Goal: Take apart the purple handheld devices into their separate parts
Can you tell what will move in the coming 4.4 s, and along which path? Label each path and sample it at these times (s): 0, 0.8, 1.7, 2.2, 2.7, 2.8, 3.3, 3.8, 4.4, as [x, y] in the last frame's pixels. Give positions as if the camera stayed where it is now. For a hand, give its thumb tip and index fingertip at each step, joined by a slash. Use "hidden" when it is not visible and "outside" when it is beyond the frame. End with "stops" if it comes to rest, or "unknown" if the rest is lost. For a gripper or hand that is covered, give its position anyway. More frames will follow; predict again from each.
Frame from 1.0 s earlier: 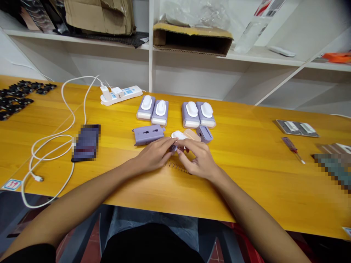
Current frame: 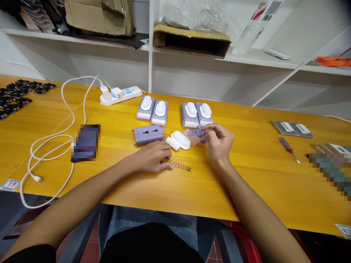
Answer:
small purple slotted plate: [197, 132] [201, 152] [193, 157] [193, 157] [193, 157] [193, 157] hidden hidden hidden
left hand: [174, 168]/[167, 163] [171, 147]/[172, 147] outside unknown
right hand: [206, 132]/[202, 130] [194, 133]/[205, 147] [187, 139]/[196, 151] [189, 137]/[197, 150] [191, 135]/[198, 147] [191, 135]/[195, 146] [180, 142]/[180, 141] [174, 146]/[172, 142] [172, 148]/[171, 142]

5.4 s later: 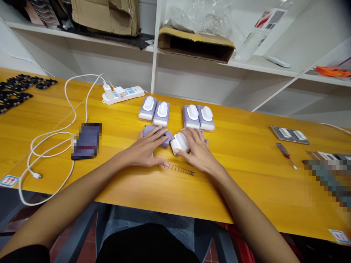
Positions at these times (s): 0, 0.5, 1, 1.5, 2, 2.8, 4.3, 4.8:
purple casing with keyhole slots: [157, 136] [159, 137] [159, 137] [160, 137] [169, 140] [206, 141] [200, 144] [200, 144]
metal coil spring: [178, 169] [180, 166] [179, 167] [178, 167] [185, 163] hidden [218, 170] [218, 170]
white oval plate: [183, 142] [181, 144] [181, 142] [181, 144] [189, 148] [226, 154] stops
small white curved piece: [175, 147] [174, 149] [175, 147] [175, 149] [183, 152] [217, 155] stops
translucent pinkish cap: hidden hidden hidden hidden [192, 135] [231, 140] [226, 145] [226, 145]
purple end cap: [202, 137] [197, 136] [197, 135] [197, 136] [207, 142] [247, 150] hidden [239, 151]
purple handheld device with white brush: [206, 118] [206, 118] [206, 118] [206, 118] [206, 118] [206, 118] [216, 107] [164, 145]
translucent pinkish cap: [208, 127] [208, 127] [208, 127] [208, 127] [208, 127] [208, 127] [213, 124] [163, 164]
left hand: [169, 166]/[172, 135] [172, 168]/[175, 138] [172, 159]/[172, 140] [175, 170]/[175, 138] [181, 164]/[182, 139] [214, 163]/[217, 141] [178, 147]/[178, 137] [163, 120]/[171, 133]
right hand: [174, 149]/[178, 132] [171, 157]/[174, 132] [172, 154]/[175, 131] [174, 162]/[174, 133] [178, 165]/[183, 138] [210, 163]/[217, 140] [206, 108]/[210, 110] [162, 144]/[164, 135]

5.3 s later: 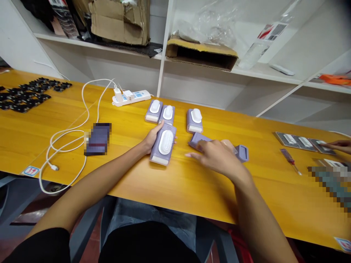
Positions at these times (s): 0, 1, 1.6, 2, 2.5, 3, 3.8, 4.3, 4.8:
metal coil spring: [222, 178] [227, 194] [209, 130] [210, 133] stops
purple handheld device with white brush: [164, 144] [164, 145] [164, 145] [164, 145] [166, 144] [171, 146] [172, 147] [171, 144] [173, 139]
translucent pinkish cap: [160, 160] [160, 160] [159, 161] [160, 161] [162, 160] [165, 163] [164, 164] [169, 162] [188, 153]
left hand: [164, 118]/[176, 132] [164, 120]/[177, 132] [164, 119]/[178, 133] [164, 119]/[177, 133] [164, 119]/[178, 132] [179, 131]/[178, 121] [180, 132]/[180, 126] [175, 127]/[170, 128] [163, 117]/[163, 122]
right hand: [188, 155]/[197, 155] [221, 191]/[220, 194] [203, 133]/[202, 131] [210, 135]/[205, 134] [169, 155]/[174, 134] [173, 158]/[183, 133] [172, 160]/[180, 139] [173, 157]/[186, 133] [180, 151]/[190, 136]

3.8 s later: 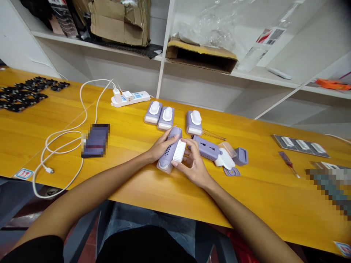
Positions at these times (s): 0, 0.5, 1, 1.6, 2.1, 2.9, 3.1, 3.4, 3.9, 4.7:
purple handheld device with white brush: [172, 149] [170, 146] [173, 141] [188, 146] [186, 148] [185, 147] [185, 148] [184, 148] [185, 149] [181, 145]
translucent pinkish cap: [164, 167] [168, 164] [188, 156] [205, 140] [199, 147] [199, 147] [200, 147] [200, 147] [201, 149] [197, 146]
left hand: [180, 134]/[180, 128] [175, 129]/[170, 130] [163, 118]/[163, 123] [188, 166]/[185, 135] [184, 163]/[184, 135] [183, 162]/[181, 137] [183, 162]/[182, 140] [183, 162]/[182, 140] [183, 164]/[183, 141] [179, 161]/[180, 138]
right hand: [172, 162]/[180, 141] [173, 160]/[186, 135] [180, 153]/[190, 139] [203, 144]/[203, 133] [196, 142]/[198, 134] [196, 139]/[195, 142] [197, 139]/[195, 143] [197, 139]/[196, 143] [197, 141]/[199, 146] [188, 156]/[194, 139]

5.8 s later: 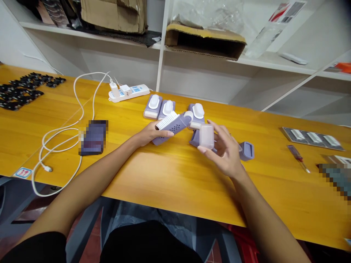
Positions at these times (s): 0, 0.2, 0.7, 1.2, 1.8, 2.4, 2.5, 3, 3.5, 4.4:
purple handheld device with white brush: [172, 126] [167, 120] [168, 120] [168, 120] [173, 128] [178, 139] [179, 139] [178, 141] stops
translucent pinkish cap: [207, 137] [189, 149] [186, 153] [194, 155] hidden hidden hidden hidden hidden hidden
small white curved piece: [189, 117] [180, 105] [181, 107] [181, 107] [189, 121] [196, 139] [196, 140] [197, 141] stops
left hand: [174, 135]/[174, 127] [169, 125]/[172, 122] [169, 125]/[172, 123] [169, 125]/[172, 123] [172, 142]/[176, 129] [175, 155]/[180, 136] [175, 156]/[180, 136] [173, 157]/[181, 135] [171, 159]/[182, 140] [175, 147]/[180, 139]
right hand: [199, 146]/[203, 123] [189, 158]/[183, 137] [183, 157]/[179, 148] [196, 154]/[193, 155] [198, 145]/[193, 145] [192, 149]/[195, 134] [192, 150]/[195, 135] [194, 150]/[196, 135] [193, 152]/[196, 139] [190, 151]/[192, 139]

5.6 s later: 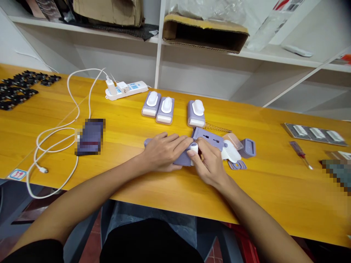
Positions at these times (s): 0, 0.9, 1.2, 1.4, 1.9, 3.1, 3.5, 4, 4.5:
purple handheld device with white brush: [177, 153] [179, 154] [178, 157] [178, 157] [179, 156] [178, 149] [178, 147] [168, 130] [169, 131]
small white curved piece: [194, 148] [197, 148] [197, 153] [196, 153] [196, 153] [200, 150] [212, 141] [185, 145] [186, 144]
left hand: [184, 161]/[190, 141] [188, 161]/[192, 141] [187, 165]/[196, 146] [189, 165]/[196, 145] [188, 165]/[192, 144] [182, 159]/[188, 135] [182, 156]/[188, 137] [175, 139]/[172, 119] [176, 140]/[173, 120]
right hand: [188, 150]/[196, 157] [196, 149]/[200, 161] [192, 152]/[199, 163] [190, 153]/[197, 158] [190, 155]/[196, 148] [203, 150]/[204, 135] [217, 140]/[218, 132] [185, 148]/[181, 143] [188, 146]/[186, 143]

